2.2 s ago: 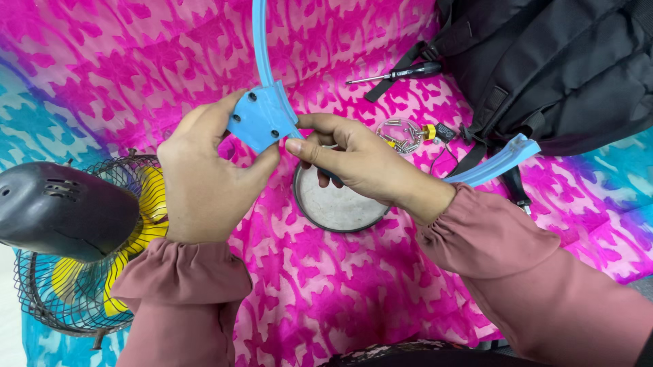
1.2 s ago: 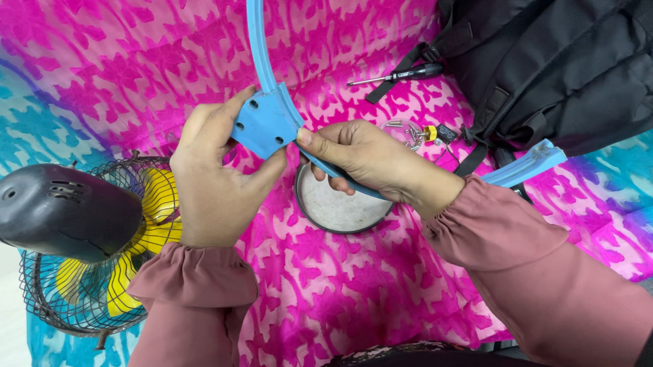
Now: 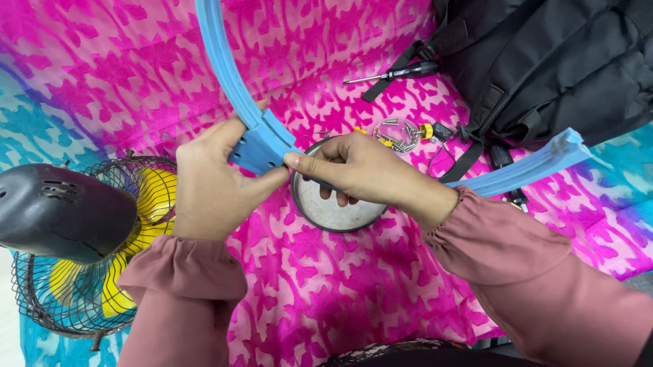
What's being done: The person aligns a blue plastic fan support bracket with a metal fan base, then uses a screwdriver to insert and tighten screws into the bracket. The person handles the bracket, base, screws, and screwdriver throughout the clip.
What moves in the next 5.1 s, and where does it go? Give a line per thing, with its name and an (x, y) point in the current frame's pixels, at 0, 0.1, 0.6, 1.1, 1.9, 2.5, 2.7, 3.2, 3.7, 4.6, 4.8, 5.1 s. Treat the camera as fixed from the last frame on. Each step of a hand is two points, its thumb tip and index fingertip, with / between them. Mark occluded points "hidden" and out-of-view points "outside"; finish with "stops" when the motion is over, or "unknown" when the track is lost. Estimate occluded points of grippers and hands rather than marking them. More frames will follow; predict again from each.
blue plastic curved fan bracket: (262, 144) (262, 143) (245, 118) (234, 85) (183, 138) (264, 283) (285, 313) (317, 307) (316, 308) (318, 318) stops
round metal fan base: (339, 202) (339, 202) (339, 202) (339, 202) (340, 189) (294, 146) (259, 178) (242, 184) (248, 184) (262, 190) stops
left hand: (288, 158)/(266, 103) (290, 159)/(267, 129) (209, 127)/(232, 108) (180, 118)/(258, 115) (146, 114)/(204, 110) (134, 119)/(224, 122) (151, 127)/(235, 127) (185, 193)/(233, 160) (264, 265)/(253, 202) (278, 273)/(257, 219) stops
right hand: (292, 161)/(308, 180) (293, 166)/(307, 172) (292, 160)/(310, 180) (305, 123)/(273, 164) (380, 170)/(394, 169) (347, 124)/(339, 116) (316, 146)/(310, 125) (305, 152)/(313, 118) (310, 154)/(318, 120) (319, 159)/(324, 129) (320, 160)/(325, 130) (327, 159)/(329, 134)

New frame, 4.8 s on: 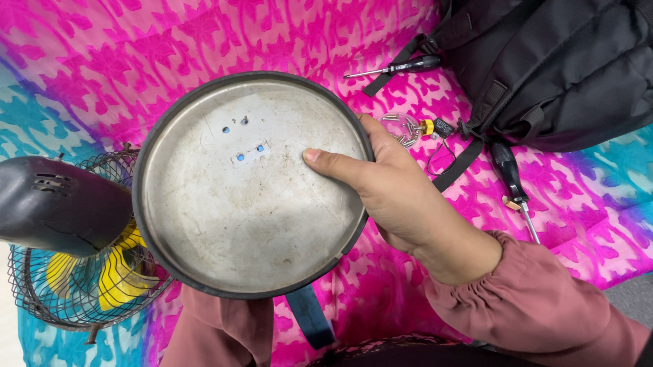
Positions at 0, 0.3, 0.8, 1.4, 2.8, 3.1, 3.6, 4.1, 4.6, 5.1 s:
blue plastic curved fan bracket: (309, 315) (310, 317) (312, 316) (313, 319) (313, 296) (313, 296) (320, 311) (334, 301) (320, 294) (321, 275)
round metal fan base: (253, 185) (254, 187) (255, 186) (254, 188) (278, 171) (285, 168) (276, 183) (272, 178) (261, 169) (245, 151)
left hand: (270, 266)/(250, 214) (271, 264)/(250, 216) (268, 258)/(246, 217) (265, 256)/(248, 219) (247, 255)/(252, 240) (249, 266)/(254, 253) (237, 263)/(240, 244) (226, 251)/(226, 239) (225, 258)/(229, 239) (230, 240)/(233, 214)
right hand: (314, 153)/(321, 123) (321, 153)/(325, 127) (322, 154)/(327, 125) (321, 156)/(327, 127) (334, 162)/(340, 134) (340, 160)/(348, 130) (335, 167)/(332, 132) (337, 165)/(339, 134) (328, 154)/(323, 126) (311, 132)/(306, 91)

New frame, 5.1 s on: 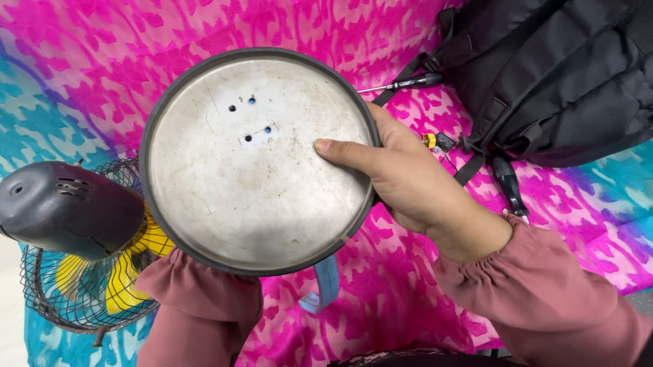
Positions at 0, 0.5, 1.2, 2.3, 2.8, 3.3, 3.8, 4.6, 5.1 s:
blue plastic curved fan bracket: (326, 281) hidden hidden (402, 252) (397, 251) (392, 255) (143, 173) (197, 155) (209, 147)
round metal fan base: (259, 161) (216, 134) (237, 153) (306, 171) (307, 162) (297, 166) (335, 130) (308, 189) (306, 200)
left hand: (239, 246)/(243, 221) (244, 234)/(245, 206) (255, 256)/(246, 226) (185, 120)/(232, 113) (221, 128)/(252, 111) (168, 108)/(224, 99) (78, 152)/(152, 128) (149, 117)/(196, 116) (141, 104)/(205, 120)
right hand: (321, 144)/(316, 107) (305, 98)/(292, 60) (316, 116)/(303, 70) (346, 128)/(337, 110) (347, 120)/(337, 101) (344, 121)/(334, 106) (369, 125)/(365, 123) (340, 192)/(354, 171) (291, 164)/(289, 154)

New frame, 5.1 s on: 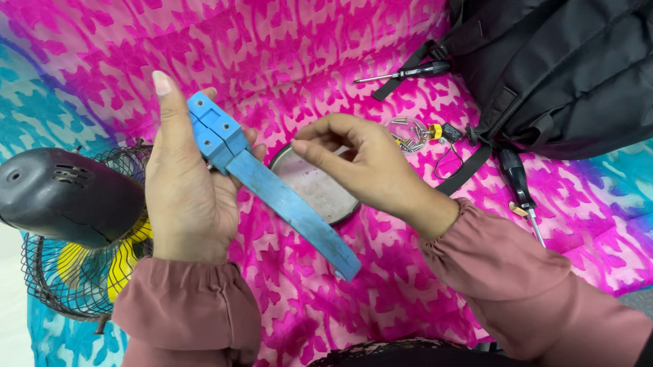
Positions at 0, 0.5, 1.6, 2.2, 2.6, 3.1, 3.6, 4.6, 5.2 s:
blue plastic curved fan bracket: (216, 133) (204, 124) (259, 85) (250, 147) (287, 165) (279, 148) (258, 269) (256, 282) (259, 288)
round metal fan base: (318, 186) (318, 186) (318, 186) (317, 182) (334, 177) (355, 130) (274, 156) (259, 160) (254, 169)
left hand: (147, 86)/(212, 104) (124, 89)/(202, 101) (187, 67)/(209, 64) (237, 109)/(258, 139) (318, 188)/(281, 155) (302, 167)/(279, 133) (175, 99)/(243, 103) (239, 226)/(238, 203) (235, 252)/(240, 229)
right hand: (299, 152)/(297, 142) (357, 132)/(354, 130) (255, 118)/(289, 98) (352, 184)/(364, 164) (376, 167)/(377, 163) (406, 148)/(403, 142) (348, 159)/(350, 152) (308, 166)/(324, 143) (305, 171)/(319, 148)

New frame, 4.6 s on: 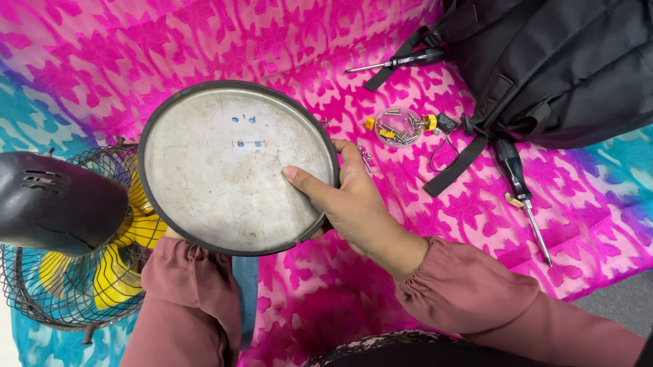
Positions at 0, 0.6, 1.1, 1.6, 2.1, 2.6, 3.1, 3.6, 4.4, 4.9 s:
blue plastic curved fan bracket: (246, 291) (250, 295) (259, 300) (258, 299) (261, 307) (263, 314) (287, 269) (291, 276) (220, 106) (166, 85)
round metal fan base: (239, 167) (234, 178) (238, 179) (238, 180) (238, 185) (235, 186) (294, 170) (307, 193) (329, 167) (310, 186)
left hand: (225, 233)/(223, 208) (223, 258)/(227, 234) (235, 262)/(236, 240) (242, 267)/(238, 239) (256, 251)/(248, 219) (255, 198)/(250, 172) (266, 149)/(279, 145) (279, 176)/(296, 171) (265, 126)/(207, 91) (230, 86)/(181, 66)
right hand: (294, 171)/(311, 143) (291, 177)/(305, 149) (298, 177)/(312, 152) (299, 179)/(310, 152) (301, 182)/(315, 158) (303, 193)/(323, 166) (327, 193)/(330, 187) (334, 216)/(328, 212) (353, 176)/(353, 176) (350, 186)/(361, 187)

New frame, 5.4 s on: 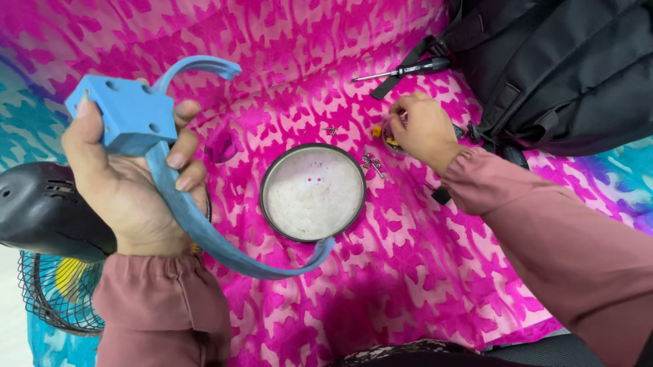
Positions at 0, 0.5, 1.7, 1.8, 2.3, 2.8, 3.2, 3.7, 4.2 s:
blue plastic curved fan bracket: (127, 116) (178, 169) (201, 169) (199, 165) (231, 170) (178, 141) (182, 138) (227, 162) (234, 169)
black-handled screwdriver: (405, 70) (405, 70) (385, 68) (384, 76) (326, 132) (318, 145) (301, 161) (299, 187) (305, 206)
left hand: (74, 112)/(150, 104) (150, 172)/(193, 153) (165, 168)/(221, 141) (163, 161)/(225, 136) (181, 162)/(255, 170) (179, 149)/(206, 125) (182, 140)/(178, 123) (238, 162)/(232, 150) (221, 163)/(228, 157)
right hand: (395, 119)/(396, 115) (405, 101)/(404, 95) (401, 91)/(421, 73) (397, 96)/(413, 80) (364, 138)/(354, 158) (351, 176)/(334, 165) (342, 182)/(316, 159) (329, 212)/(310, 185) (329, 220)/(312, 202)

